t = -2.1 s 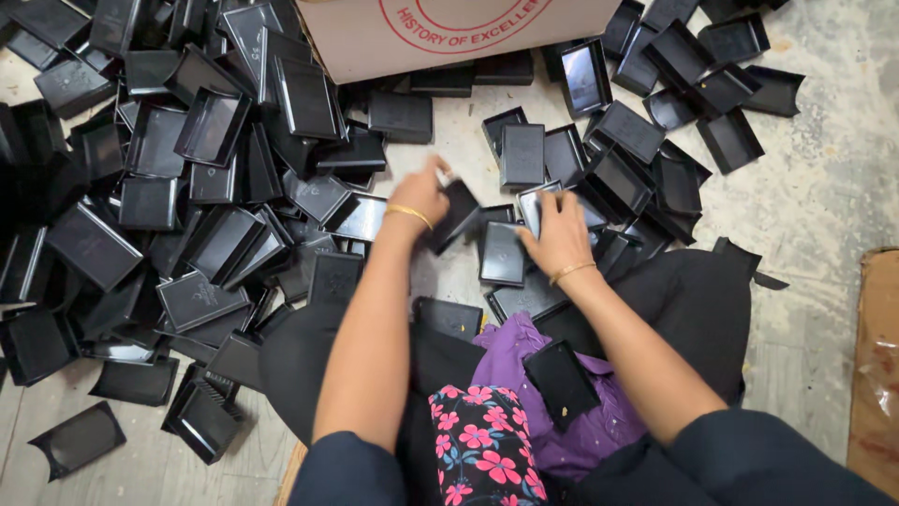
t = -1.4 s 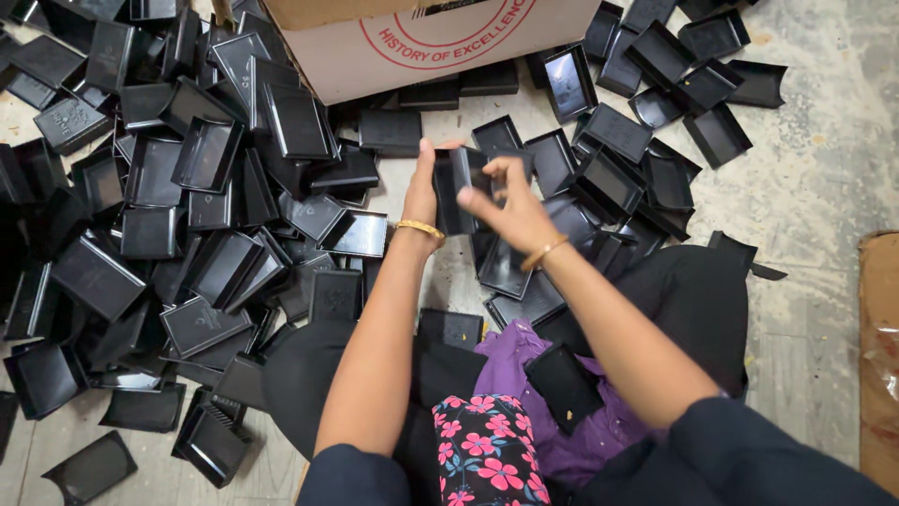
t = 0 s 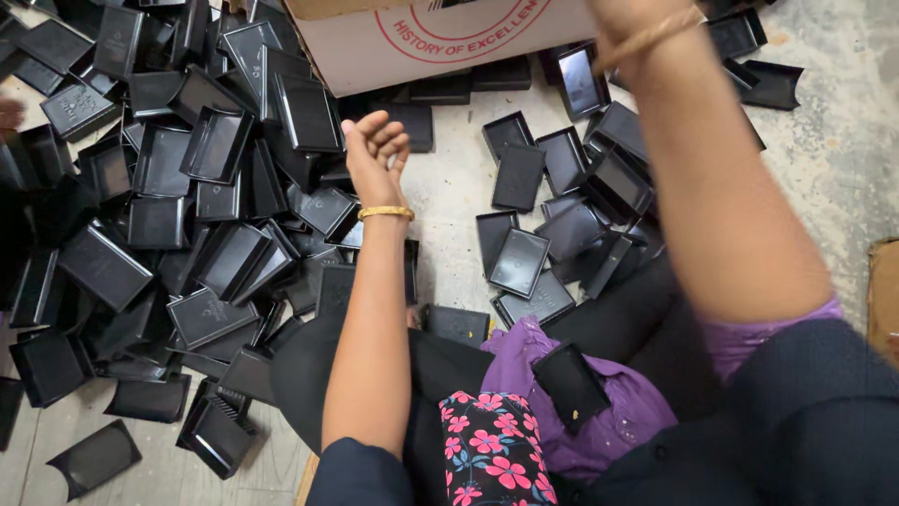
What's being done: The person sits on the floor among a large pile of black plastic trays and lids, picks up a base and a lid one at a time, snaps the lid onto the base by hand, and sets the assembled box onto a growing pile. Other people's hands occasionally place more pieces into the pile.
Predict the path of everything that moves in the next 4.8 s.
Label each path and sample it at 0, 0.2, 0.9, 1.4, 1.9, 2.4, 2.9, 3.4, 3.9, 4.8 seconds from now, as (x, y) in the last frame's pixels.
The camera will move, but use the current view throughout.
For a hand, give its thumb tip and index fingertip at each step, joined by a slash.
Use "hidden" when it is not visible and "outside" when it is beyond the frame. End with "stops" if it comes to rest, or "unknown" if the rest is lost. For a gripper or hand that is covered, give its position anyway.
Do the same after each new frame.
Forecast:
black ribbed plastic base: (447, 138) (440, 101) (477, 188) (471, 194) (495, 183) (483, 173) (436, 172) (446, 170) (440, 225) (473, 225)
black plastic lid: (453, 125) (446, 89) (488, 182) (482, 188) (505, 176) (491, 174) (580, 185) hidden hidden hidden
black plastic lid: (518, 261) (518, 261) (518, 261) (518, 261) (518, 261) (518, 261) (518, 261) (518, 261) (505, 231) (481, 211)
left hand: (341, 116)/(383, 109) (375, 129)/(424, 106) (457, 140)/(493, 145) (458, 146)/(490, 159) (483, 166)/(504, 143) (464, 166)/(482, 150) (388, 124)/(423, 113) (405, 107)/(448, 110) (402, 165)/(439, 169) (427, 148)/(446, 169)
right hand: (499, 36)/(517, 22) (492, 126)/(462, 84) (469, 216)/(489, 149) (465, 220)/(490, 158) (491, 196)/(516, 147) (475, 200)/(501, 152) (578, 184)/(611, 135) (779, 330)/(826, 308) (486, 258)/(514, 194) (502, 240)/(495, 211)

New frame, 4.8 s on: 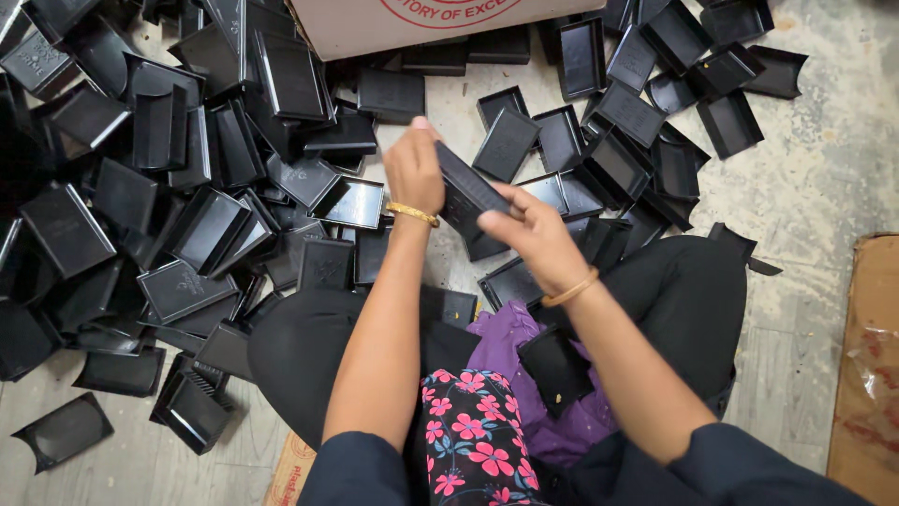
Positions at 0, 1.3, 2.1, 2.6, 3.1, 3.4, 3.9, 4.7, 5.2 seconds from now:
black ribbed plastic base: (448, 308) (470, 218) (457, 190) (450, 179) (454, 180) (460, 183) (446, 191) hidden hidden
black plastic lid: (541, 194) (541, 194) (525, 171) (465, 174) (466, 177) (470, 179) (449, 204) hidden hidden
black ribbed plastic base: (506, 145) (506, 145) (506, 145) (506, 145) (506, 145) (506, 145) (506, 145) (482, 140) (445, 169)
black plastic tray: (559, 138) (559, 138) (559, 138) (559, 138) (559, 138) (559, 138) (559, 138) (550, 144) (503, 210)
left hand: (419, 122)/(438, 145) (391, 107)/(402, 109) (442, 150)/(427, 115) (418, 126)/(447, 115) (424, 126)/(458, 121) (435, 131)/(466, 125) (382, 129)/(421, 162) (424, 145)/(429, 145) (438, 149)/(436, 147)
right hand: (493, 221)/(487, 191) (489, 232)/(495, 210) (533, 178)/(554, 146) (464, 221)/(483, 185) (468, 222)/(481, 184) (472, 222)/(481, 185) (463, 234)/(481, 214) (480, 184)/(500, 124) (652, 153)/(692, 129)

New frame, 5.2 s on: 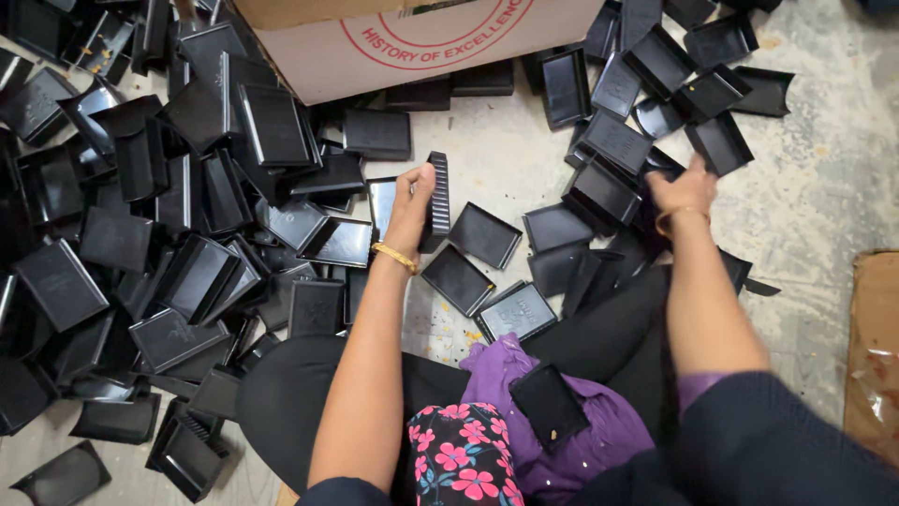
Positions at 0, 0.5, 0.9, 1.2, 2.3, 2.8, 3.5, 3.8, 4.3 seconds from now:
black ribbed plastic base: (437, 197) (451, 215) (442, 207) (452, 215) hidden hidden hidden hidden hidden
black plastic lid: (660, 171) (510, 162) (461, 200) (462, 220) hidden hidden hidden hidden hidden
black plastic tray: (485, 235) (485, 235) (485, 235) (485, 235) (484, 250) (471, 274) stops
black ribbed plastic base: hidden hidden hidden hidden (459, 215) (437, 193) (442, 196) (452, 214) (425, 168)
black plastic lid: hidden hidden hidden hidden hidden (514, 220) (458, 190) (460, 216) (428, 162)
black embossed plastic box: (617, 142) (539, 137) (545, 145) stops
left hand: (431, 174)/(431, 170) (442, 201)/(440, 170) (411, 161)/(448, 150) (420, 156)/(457, 169) (442, 162)/(433, 155) (407, 152)/(429, 145) (410, 155)/(444, 147) (414, 150)/(447, 177) (355, 145)/(391, 148)
right hand: (647, 166)/(687, 141) (510, 196)/(547, 172) (459, 245)/(485, 205) (469, 240)/(471, 221) (491, 226)/(501, 218) (520, 243)/(484, 188) (459, 240)/(479, 198) (474, 240)/(469, 226) (448, 191)/(485, 167)

